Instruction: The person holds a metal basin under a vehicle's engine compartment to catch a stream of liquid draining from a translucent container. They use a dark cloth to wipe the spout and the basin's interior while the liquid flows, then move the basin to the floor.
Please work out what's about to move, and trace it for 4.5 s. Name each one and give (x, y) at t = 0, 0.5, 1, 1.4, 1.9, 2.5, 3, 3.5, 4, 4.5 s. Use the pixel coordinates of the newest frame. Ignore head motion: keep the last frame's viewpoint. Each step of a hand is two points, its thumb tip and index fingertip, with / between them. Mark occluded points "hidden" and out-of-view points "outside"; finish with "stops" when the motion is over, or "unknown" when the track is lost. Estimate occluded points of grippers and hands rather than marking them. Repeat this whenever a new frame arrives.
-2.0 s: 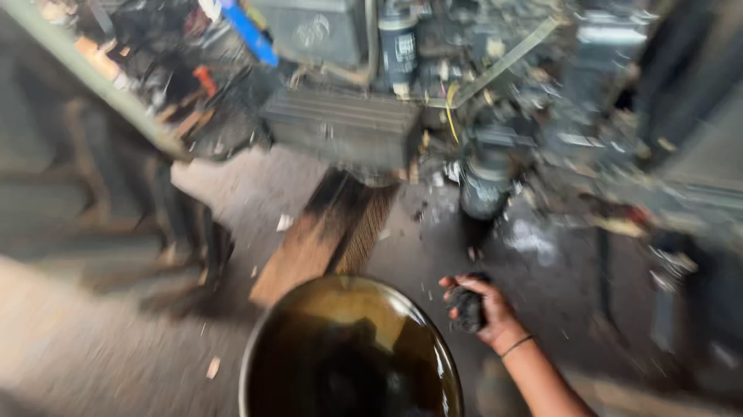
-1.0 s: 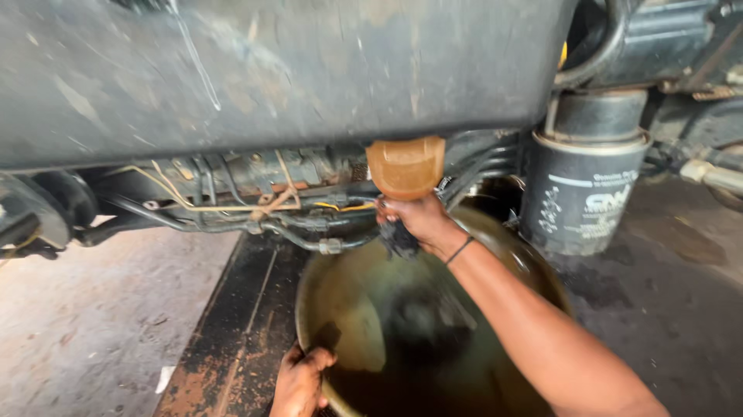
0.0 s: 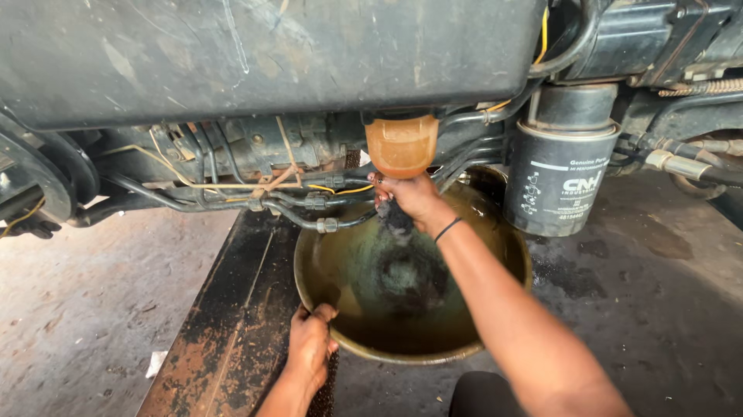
round metal basin: (410, 276) (398, 270) (413, 268) (416, 268) (416, 266) (417, 265) (416, 265) (416, 258) (419, 266) (419, 265)
dark cloth: (396, 218) (412, 226) (404, 218) (421, 228) (425, 222) (422, 225) (424, 223) (428, 224) (429, 226) (427, 232)
small drain plug: hidden (403, 176) (424, 174) (426, 172) (427, 172) (429, 172) (429, 172) (423, 167) (428, 170) (428, 171)
left hand: (332, 309)/(331, 301) (333, 297)/(331, 288) (344, 290)/(339, 283) (341, 290)/(339, 280) (340, 289)/(340, 278) (343, 287)/(341, 275) (342, 288)/(339, 276) (337, 278)/(332, 261) (341, 284)/(338, 270) (342, 289)/(340, 274)
right hand: (374, 180)/(375, 177) (425, 171)/(397, 188) (439, 167)/(414, 176) (455, 169)/(411, 173) (447, 172)/(424, 170) (445, 163)/(414, 170) (452, 171)/(427, 169) (438, 166)/(426, 163) (444, 176)/(415, 172) (445, 166)/(411, 173)

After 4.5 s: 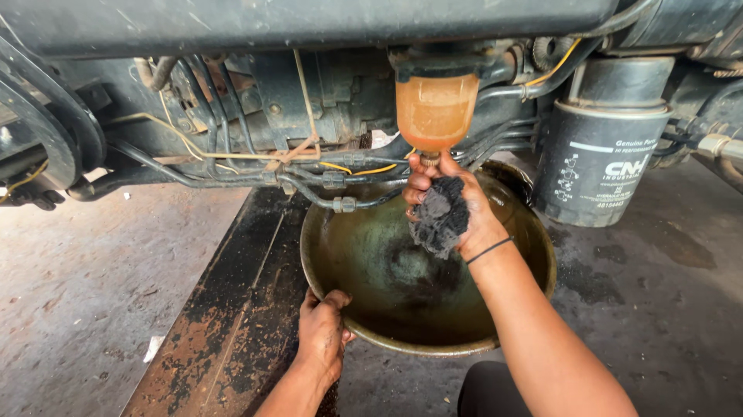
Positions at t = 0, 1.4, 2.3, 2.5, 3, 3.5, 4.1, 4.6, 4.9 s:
dark cloth: (439, 217) (453, 272) (501, 234) stops
right hand: (449, 149)/(413, 160) (426, 237)/(425, 235) (452, 208)/(437, 214) (450, 177)/(428, 189) (450, 154)/(437, 150) (449, 141)/(420, 145) (447, 151)/(431, 147) (457, 155)/(442, 152) (450, 145)/(431, 144)

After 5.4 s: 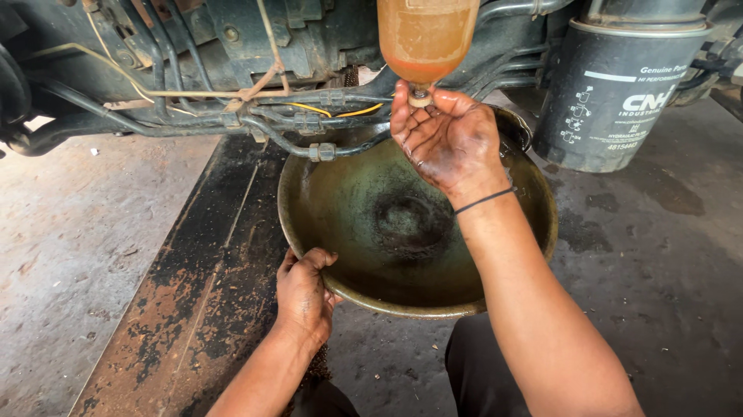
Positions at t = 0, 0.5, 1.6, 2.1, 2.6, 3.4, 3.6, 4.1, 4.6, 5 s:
small drain plug: (419, 98) (420, 99) (410, 107) (420, 161) (429, 182) (464, 184) (458, 185) (429, 212) (405, 197) (400, 192)
right hand: (440, 97)/(419, 89) (433, 84)/(404, 86) (428, 102)/(410, 92) (414, 147)/(415, 138) (434, 195)/(410, 183) (465, 194)/(437, 188) (459, 196)/(443, 190) (434, 227)/(421, 225) (403, 204)/(392, 197) (406, 201)/(384, 179)

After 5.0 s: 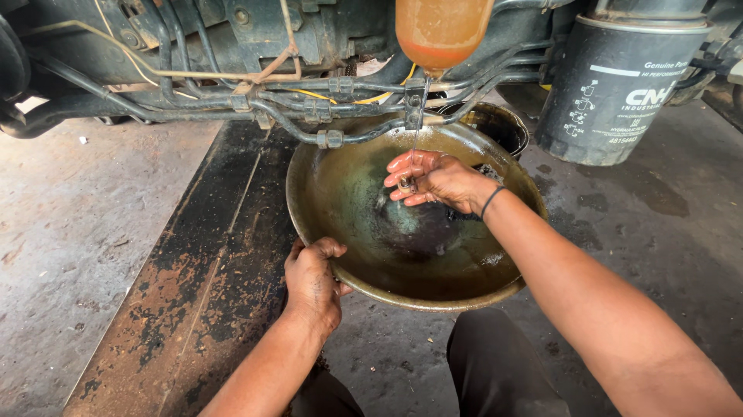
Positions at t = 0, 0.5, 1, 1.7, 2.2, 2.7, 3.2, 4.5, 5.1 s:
round metal basin: (416, 213) (414, 214) (418, 216) (425, 222) (429, 222) (416, 216) (421, 206) (414, 233) (400, 211)
small drain plug: (406, 184) (417, 193) (473, 205) (510, 197) hidden hidden hidden (450, 162) (438, 121)
left hand: (337, 247)/(330, 229) (336, 247)/(330, 231) (336, 250)/(329, 233) (338, 256)/(335, 242) (339, 251)/(337, 248) (332, 246)/(326, 231) (328, 239)/(294, 221) (314, 190)/(312, 169) (300, 185)/(295, 165)
right hand: (413, 193)/(392, 170) (429, 200)/(403, 187) (473, 208)/(468, 200) (521, 197)/(505, 188) (525, 188)/(502, 181) (531, 172)/(540, 167) (523, 194)/(517, 199) (439, 146)/(427, 133) (449, 108)/(431, 81)

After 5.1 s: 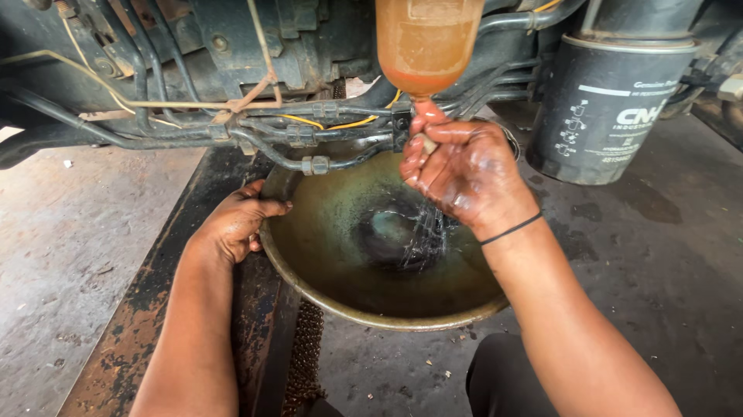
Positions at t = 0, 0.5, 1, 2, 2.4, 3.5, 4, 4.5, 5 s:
round metal basin: (392, 232) (403, 230) (403, 240) (393, 241) (395, 239) (392, 242) (395, 236) (398, 237) (415, 239)
small drain plug: (426, 144) (475, 186) hidden hidden hidden hidden hidden hidden hidden
left hand: (287, 207)/(284, 186) (288, 205)/(274, 182) (288, 207)/(277, 186) (279, 205)/(266, 183) (279, 206)/(272, 185) (280, 206)/(264, 184) (277, 204)/(271, 182) (244, 213)/(218, 225) (389, 317)/(392, 315)
right hand: (437, 131)/(418, 103) (483, 196)/(461, 191) (479, 182)/(460, 175) (440, 213)/(427, 205) (429, 220)/(400, 193) (448, 205)/(444, 199) (496, 193)/(509, 195) (503, 208)/(496, 212) (513, 202)/(510, 199)

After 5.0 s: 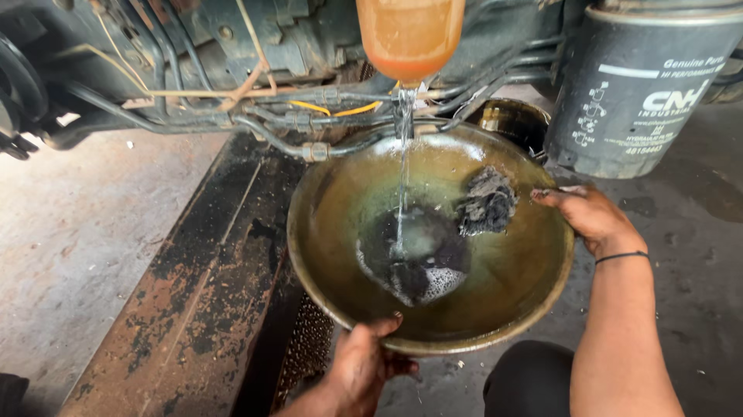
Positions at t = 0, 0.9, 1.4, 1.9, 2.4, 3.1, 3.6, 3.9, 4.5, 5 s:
round metal basin: (430, 236) (432, 229) (424, 223) (416, 221) stops
small drain plug: hidden hidden hidden hidden hidden (411, 204) (415, 204) (413, 201) (403, 206) (394, 211)
left hand: (396, 314)/(402, 312) (389, 301)/(401, 309) (377, 295)/(386, 302) (378, 291)/(389, 296) (376, 288)/(392, 295) (378, 288)/(396, 298) (380, 292)/(389, 298) (376, 295)/(381, 301) stops
right hand: (537, 200)/(535, 197) (447, 232)/(417, 219) (425, 231)/(390, 209) (430, 229)/(400, 202) (423, 213)/(393, 198) (409, 209)/(395, 196) (415, 207)/(394, 191) (419, 212)/(389, 190) (405, 217)/(382, 200) (397, 222)/(371, 208)

